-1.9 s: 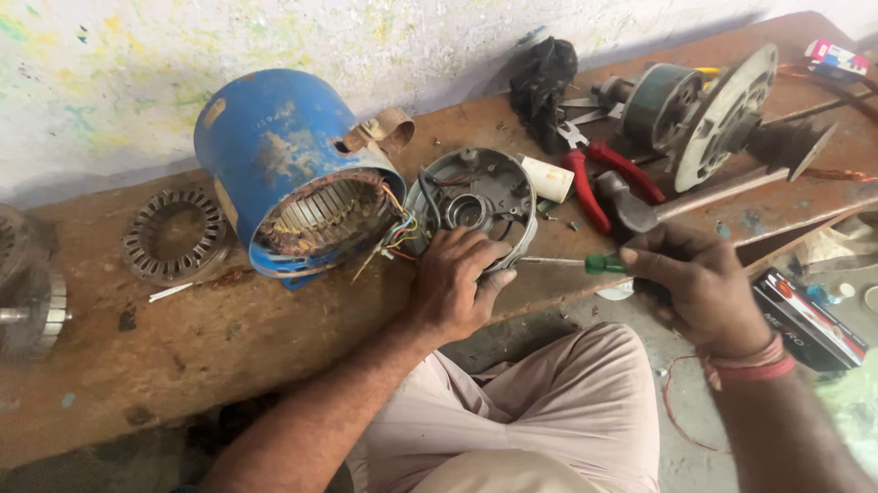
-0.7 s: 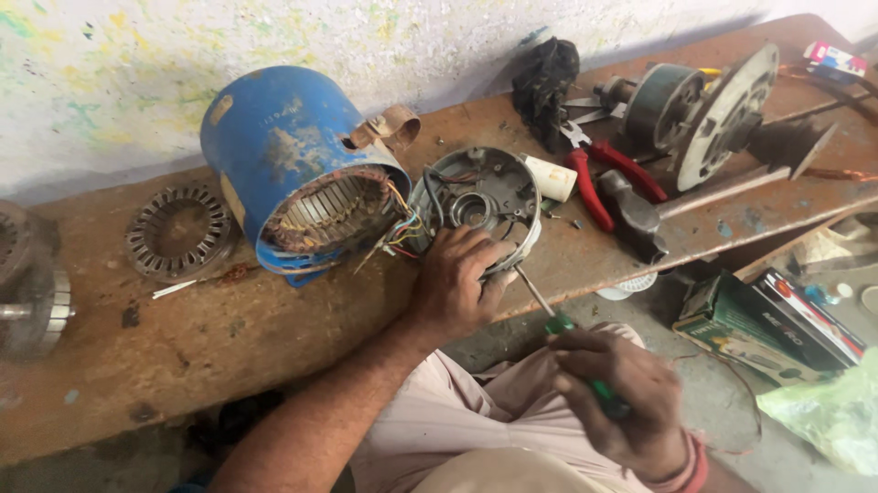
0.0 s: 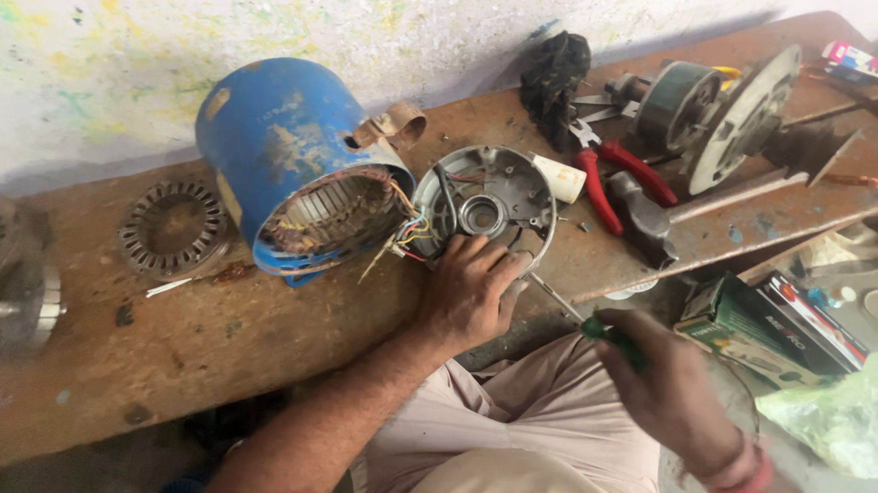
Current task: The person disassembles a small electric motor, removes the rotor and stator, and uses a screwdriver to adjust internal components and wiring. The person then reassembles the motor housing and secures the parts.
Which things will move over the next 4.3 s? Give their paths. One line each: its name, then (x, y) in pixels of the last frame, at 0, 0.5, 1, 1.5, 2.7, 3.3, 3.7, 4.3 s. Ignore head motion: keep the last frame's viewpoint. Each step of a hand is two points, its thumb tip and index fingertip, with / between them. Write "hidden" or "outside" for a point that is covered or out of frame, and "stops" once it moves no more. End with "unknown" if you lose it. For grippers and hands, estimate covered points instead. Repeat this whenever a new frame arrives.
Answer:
green-handled screwdriver: (593, 326) (553, 298) (544, 297) (591, 352) (589, 325) (557, 303) (584, 311) (572, 320)
right hand: (599, 345)/(599, 321) (561, 310)/(561, 314) (557, 309)/(562, 333) (586, 381)/(579, 357) (593, 352)/(588, 325) (574, 312)/(560, 296) (601, 332)/(592, 305) (577, 337)/(571, 315)

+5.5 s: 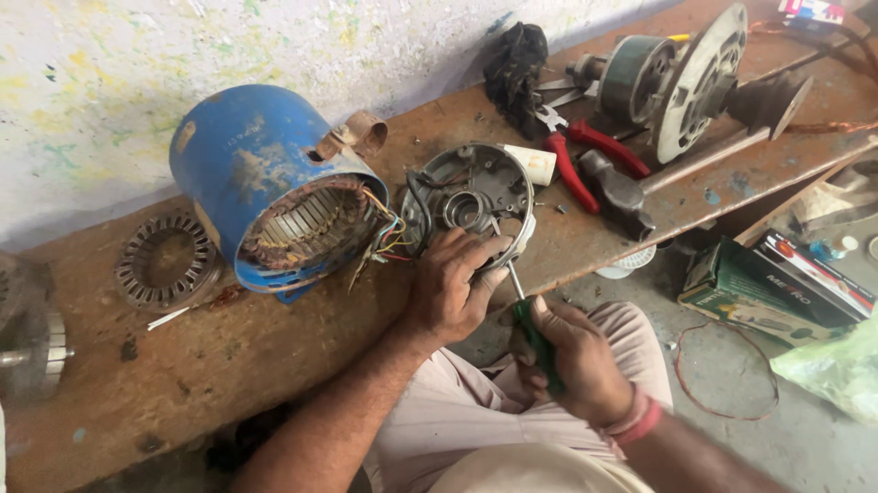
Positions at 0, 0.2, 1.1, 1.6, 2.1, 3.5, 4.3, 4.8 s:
green-handled screwdriver: (524, 310) (573, 329) (564, 165) (572, 161) stops
grey round motor end cover: (471, 207) (458, 204) (448, 215) (456, 209) (476, 224) (474, 223) (468, 217) (464, 216)
left hand: (504, 269)/(508, 240) (498, 263)/(498, 233) (491, 270)/(492, 243) (492, 260)/(488, 238) (456, 172)/(451, 181) (510, 223)/(495, 222) (475, 234)/(487, 235) (483, 241)/(504, 240)
right hand: (539, 301)/(511, 320) (587, 342)/(582, 340) (566, 186)/(562, 162) (513, 227)/(520, 194) (542, 217)/(525, 191) (540, 221)/(531, 191) stops

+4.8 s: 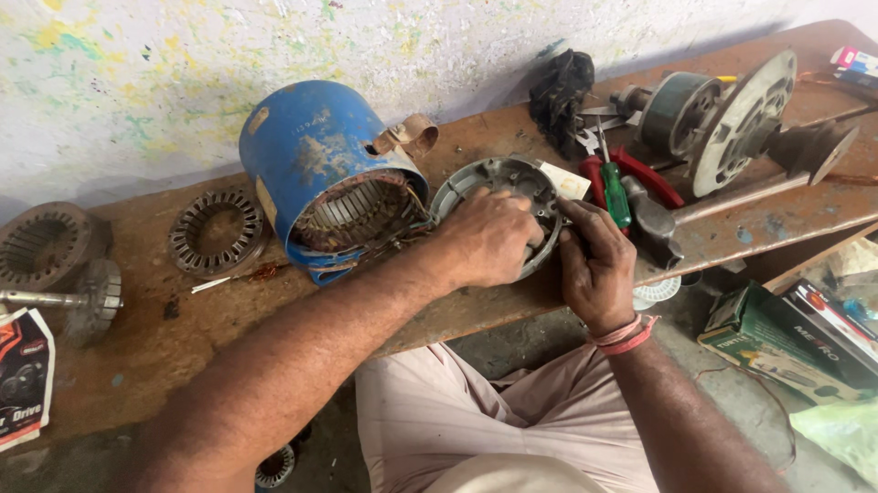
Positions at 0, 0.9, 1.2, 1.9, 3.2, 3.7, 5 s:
grey round motor end cover: (497, 216) (495, 215) (494, 215) (495, 212) (518, 218) (517, 218) (501, 210)
left hand: (511, 244)/(531, 246) (508, 250)/(541, 248) (508, 247)/(544, 247) (512, 257)/(527, 251) (540, 284)/(548, 264) (551, 282)/(545, 276) (526, 247)/(534, 237)
right hand: (567, 231)/(563, 200) (567, 232)/(560, 200) (568, 232)/(560, 200) (557, 225)/(562, 200) (578, 266)/(582, 198) (579, 265)/(579, 198) (548, 276)/(556, 197)

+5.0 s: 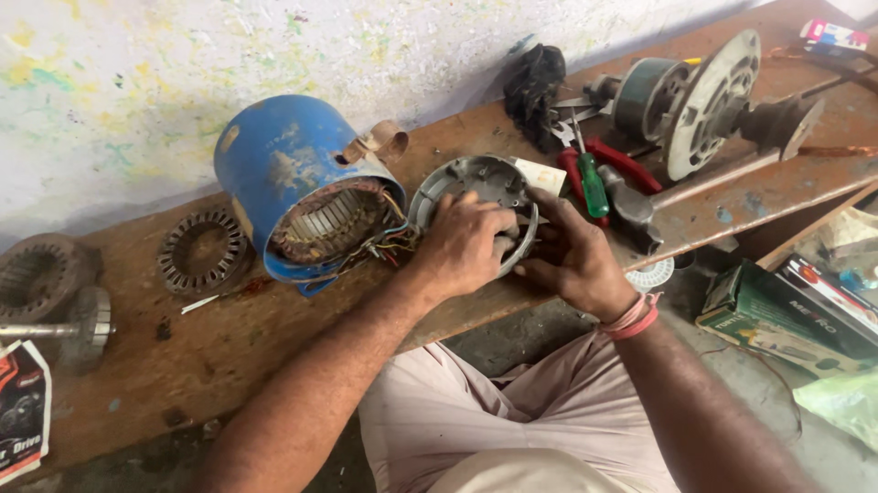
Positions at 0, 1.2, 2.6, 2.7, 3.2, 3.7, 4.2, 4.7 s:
left hand: (502, 246)/(509, 236) (500, 244)/(512, 238) (505, 241)/(517, 234) (504, 241)/(515, 235) (516, 262)/(510, 241) (513, 262)/(504, 238) (521, 266)/(504, 259) (503, 258)/(505, 226)
right hand: (524, 273)/(526, 195) (517, 267)/(524, 195) (533, 254)/(542, 246) (535, 255)/(545, 248) (533, 250)/(545, 247) (533, 253)/(543, 248) (534, 253)/(542, 247) (552, 253)/(552, 236)

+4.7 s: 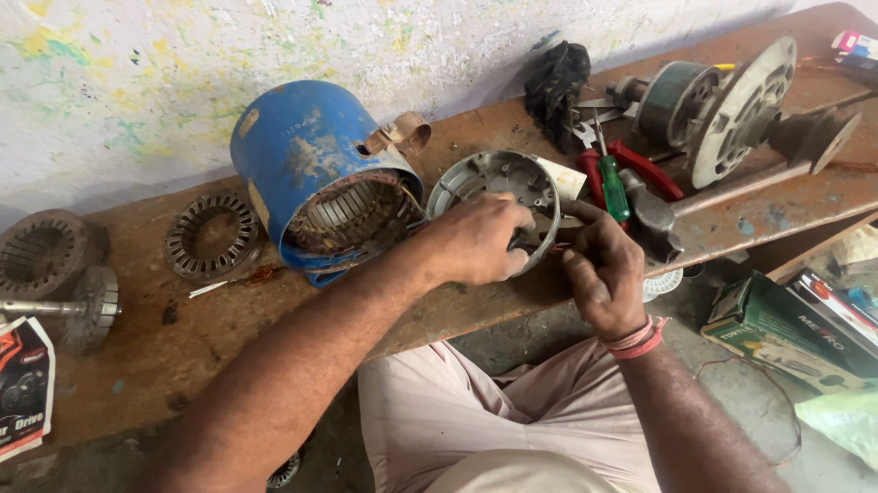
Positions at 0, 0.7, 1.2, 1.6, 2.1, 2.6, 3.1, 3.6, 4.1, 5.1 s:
grey round motor end cover: (494, 208) (492, 207) (491, 204) (489, 206) (492, 206) (498, 202) (494, 192) (489, 192) (489, 187) (486, 182)
black-sleeved cable with red wire ends: hidden hidden hidden hidden hidden (488, 215) (488, 213) (492, 208) (494, 195) (484, 205)
left hand: (522, 257)/(525, 224) (525, 239)/(526, 236) (522, 233)/(533, 224) (520, 234)/(524, 227) (521, 227)/(528, 232) (499, 205)/(516, 208) (495, 217)/(508, 220) (483, 218)/(494, 205) (469, 216)/(493, 204) (472, 211)/(484, 199)
right hand: (575, 255)/(576, 237) (524, 276)/(557, 210) (521, 269)/(555, 204) (522, 269)/(554, 206) (521, 268)/(559, 191) (481, 293)/(543, 141) (475, 285)/(527, 145) stops

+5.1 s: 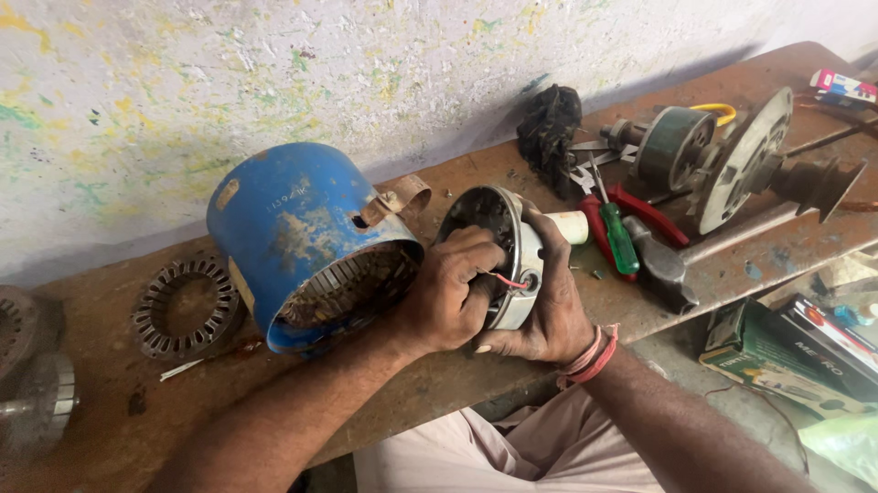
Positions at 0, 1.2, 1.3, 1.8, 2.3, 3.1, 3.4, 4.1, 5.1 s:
grey round motor end cover: (497, 252) (488, 258) (490, 258) (487, 260) (486, 264) (483, 262) (483, 264) (485, 263) (491, 276)
black-sleeved cable with red wire ends: (495, 277) (493, 279) (493, 294) (491, 273) (492, 287) (500, 279) (497, 284) (531, 298) (566, 315)
left hand: (482, 283)/(496, 271) (489, 287)/(498, 278) (487, 286)/(499, 275) (498, 285)/(506, 279) (494, 289)/(502, 283) (483, 289)/(494, 283) (482, 292)/(491, 289) (505, 290)/(506, 273) (523, 310)/(526, 297)
right hand: (485, 360)/(534, 210) (485, 364)/(528, 213) (485, 365)/(528, 214) (482, 365)/(526, 213) (485, 367)/(526, 218) (479, 362)/(525, 215) (478, 368)/(524, 218) (489, 349)/(550, 210) (562, 328)/(569, 302)

